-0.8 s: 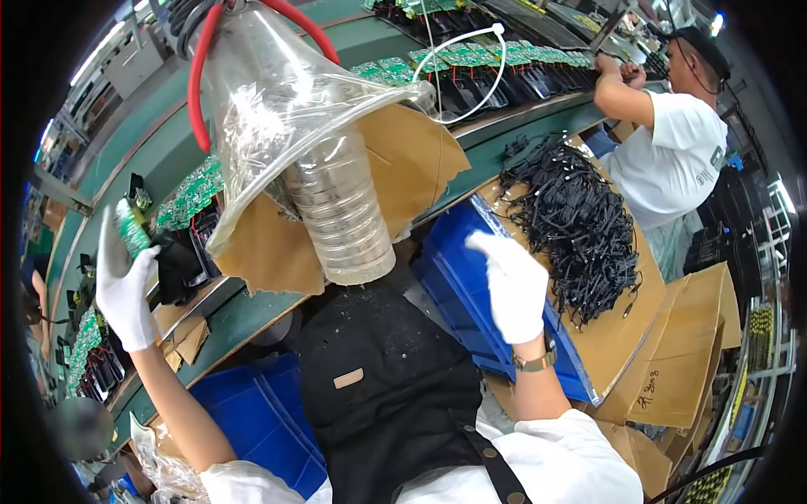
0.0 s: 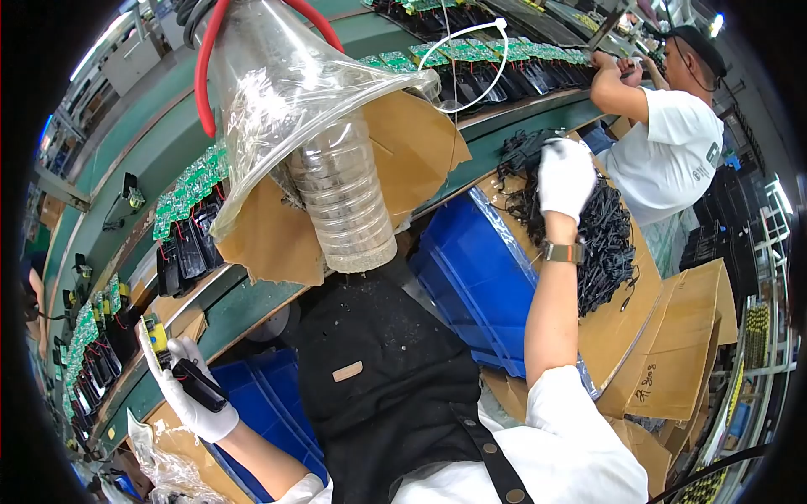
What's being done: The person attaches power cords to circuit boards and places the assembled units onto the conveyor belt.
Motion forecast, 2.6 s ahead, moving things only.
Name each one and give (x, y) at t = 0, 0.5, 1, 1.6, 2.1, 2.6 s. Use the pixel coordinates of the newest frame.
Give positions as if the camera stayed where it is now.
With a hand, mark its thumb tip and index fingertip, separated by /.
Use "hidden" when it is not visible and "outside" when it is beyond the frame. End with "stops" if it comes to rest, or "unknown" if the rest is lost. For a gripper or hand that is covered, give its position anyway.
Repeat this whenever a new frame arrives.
green circuit board with attached black casing: (174, 357) (205, 355) (330, 386) (327, 384) (346, 383) (360, 379)
bundled black power cord: hidden (564, 209) (414, 349) (404, 365) (411, 355) (408, 355)
left hand: (163, 373)/(148, 340) (181, 383)/(177, 326) (319, 407)/(330, 344) (298, 390)/(342, 350) (334, 398)/(333, 345) (358, 389)/(361, 332)
right hand: (552, 148)/(553, 146) (580, 186)/(588, 168) (405, 352)/(405, 346) (395, 369)/(404, 369) (400, 355)/(397, 358) (397, 343)/(391, 337)

